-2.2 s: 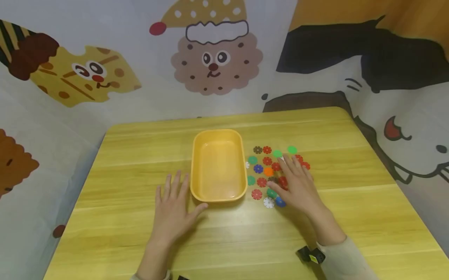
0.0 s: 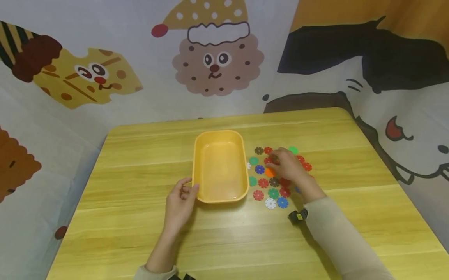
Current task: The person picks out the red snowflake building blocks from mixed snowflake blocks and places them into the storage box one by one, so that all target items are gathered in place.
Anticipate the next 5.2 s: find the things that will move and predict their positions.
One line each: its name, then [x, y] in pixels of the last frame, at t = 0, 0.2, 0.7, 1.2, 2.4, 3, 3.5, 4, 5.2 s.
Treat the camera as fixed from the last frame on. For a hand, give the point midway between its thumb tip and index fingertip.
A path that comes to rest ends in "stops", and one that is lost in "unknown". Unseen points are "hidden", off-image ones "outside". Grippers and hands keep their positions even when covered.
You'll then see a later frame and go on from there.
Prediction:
red snowflake block: [269, 162] [269, 161] [269, 161] [269, 161] [244, 145] [229, 147] [216, 145] [212, 147] [204, 156]
right hand: [269, 162] [269, 162] [269, 161] [266, 163] [243, 147] [227, 149] [215, 146] [210, 148] [203, 151]

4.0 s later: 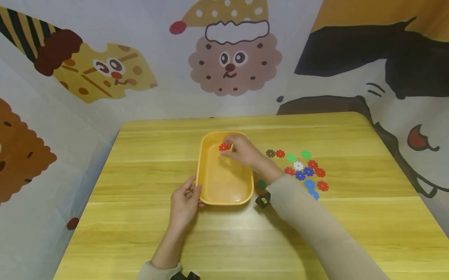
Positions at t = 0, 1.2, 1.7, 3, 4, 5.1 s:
red snowflake block: [224, 147] [215, 156] stops
right hand: [222, 148] [214, 151] [224, 143] [262, 145] [278, 146] [281, 154]

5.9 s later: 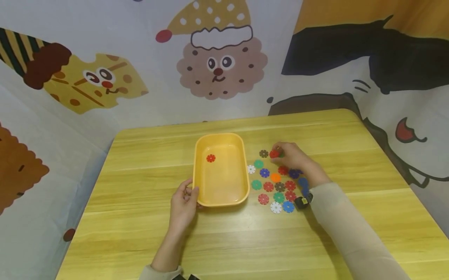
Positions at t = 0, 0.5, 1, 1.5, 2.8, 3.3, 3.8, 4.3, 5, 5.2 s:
red snowflake block: [274, 154] [272, 151] [263, 147] [252, 149] [229, 153] [221, 155] [218, 160] [213, 162] [210, 168] [210, 167]
right hand: [273, 156] [270, 154] [262, 149] [251, 150] [227, 155] [220, 157] [217, 163] [212, 165] stops

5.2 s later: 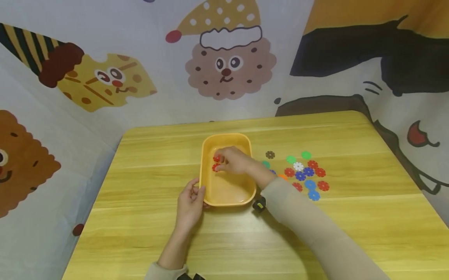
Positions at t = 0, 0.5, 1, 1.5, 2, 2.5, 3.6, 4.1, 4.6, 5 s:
right hand: [216, 165] [224, 155] [238, 154] [250, 158] [259, 163] [268, 170] [274, 189] stops

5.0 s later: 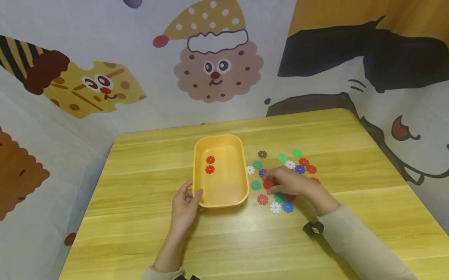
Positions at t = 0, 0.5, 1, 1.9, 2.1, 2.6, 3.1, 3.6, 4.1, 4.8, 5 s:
red snowflake block: [268, 184] [265, 175] [256, 166] [232, 167] [227, 168] [219, 169] [213, 168] [211, 173] [209, 179] stops
right hand: [266, 190] [261, 179] [253, 170] [230, 170] [225, 171] [216, 172] [212, 173] [209, 177] [205, 171] [223, 165] [228, 167]

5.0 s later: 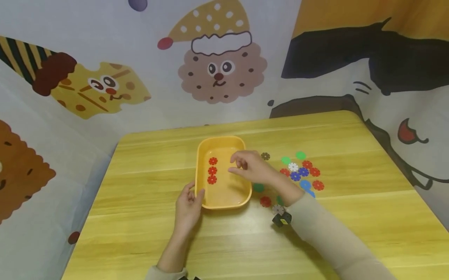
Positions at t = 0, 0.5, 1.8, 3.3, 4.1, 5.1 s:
red snowflake block: [265, 201] [265, 201] [265, 201] [267, 191] [255, 171] [216, 184]
right hand: [231, 168] [243, 173] [262, 194] [266, 197] [252, 175] [217, 190]

